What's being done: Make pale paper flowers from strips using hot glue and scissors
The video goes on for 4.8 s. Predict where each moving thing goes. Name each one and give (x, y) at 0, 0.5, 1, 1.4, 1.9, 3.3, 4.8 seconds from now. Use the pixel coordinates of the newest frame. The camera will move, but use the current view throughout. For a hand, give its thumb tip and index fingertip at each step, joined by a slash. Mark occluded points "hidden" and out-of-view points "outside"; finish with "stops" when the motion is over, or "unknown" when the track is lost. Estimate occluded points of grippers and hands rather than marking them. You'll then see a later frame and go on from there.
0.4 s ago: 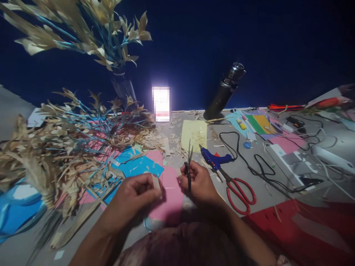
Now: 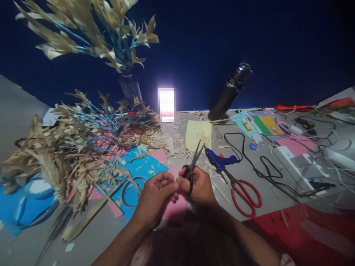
black-handled scissors: (192, 167) (192, 165) (199, 167) (198, 169) (199, 165) (194, 174) (199, 178)
small pale husk strip: (169, 184) (180, 187) (181, 187) (180, 188) (178, 189) (177, 193) (176, 189)
left hand: (181, 184)/(173, 184) (182, 191)/(176, 195) (177, 200)/(171, 197) (180, 195)/(171, 197) (181, 191)/(174, 197) (181, 190)/(177, 194) (176, 190)/(172, 194)
right hand: (175, 180)/(181, 175) (184, 184)/(184, 179) (182, 181)/(185, 177) (182, 183)/(186, 178) (189, 181)/(189, 180) (178, 195)/(183, 183) (194, 195)/(188, 191)

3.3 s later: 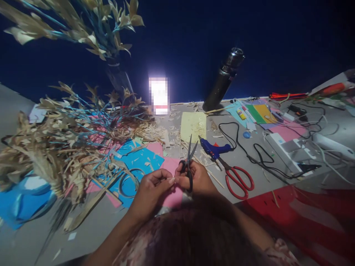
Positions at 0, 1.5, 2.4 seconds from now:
black-handled scissors: (188, 163) (193, 166) (185, 191)
left hand: (175, 177)/(172, 182) (170, 177)/(166, 181) (168, 172)/(162, 177)
right hand: (173, 182)/(178, 172) (188, 181)/(183, 179) (184, 207)/(198, 208)

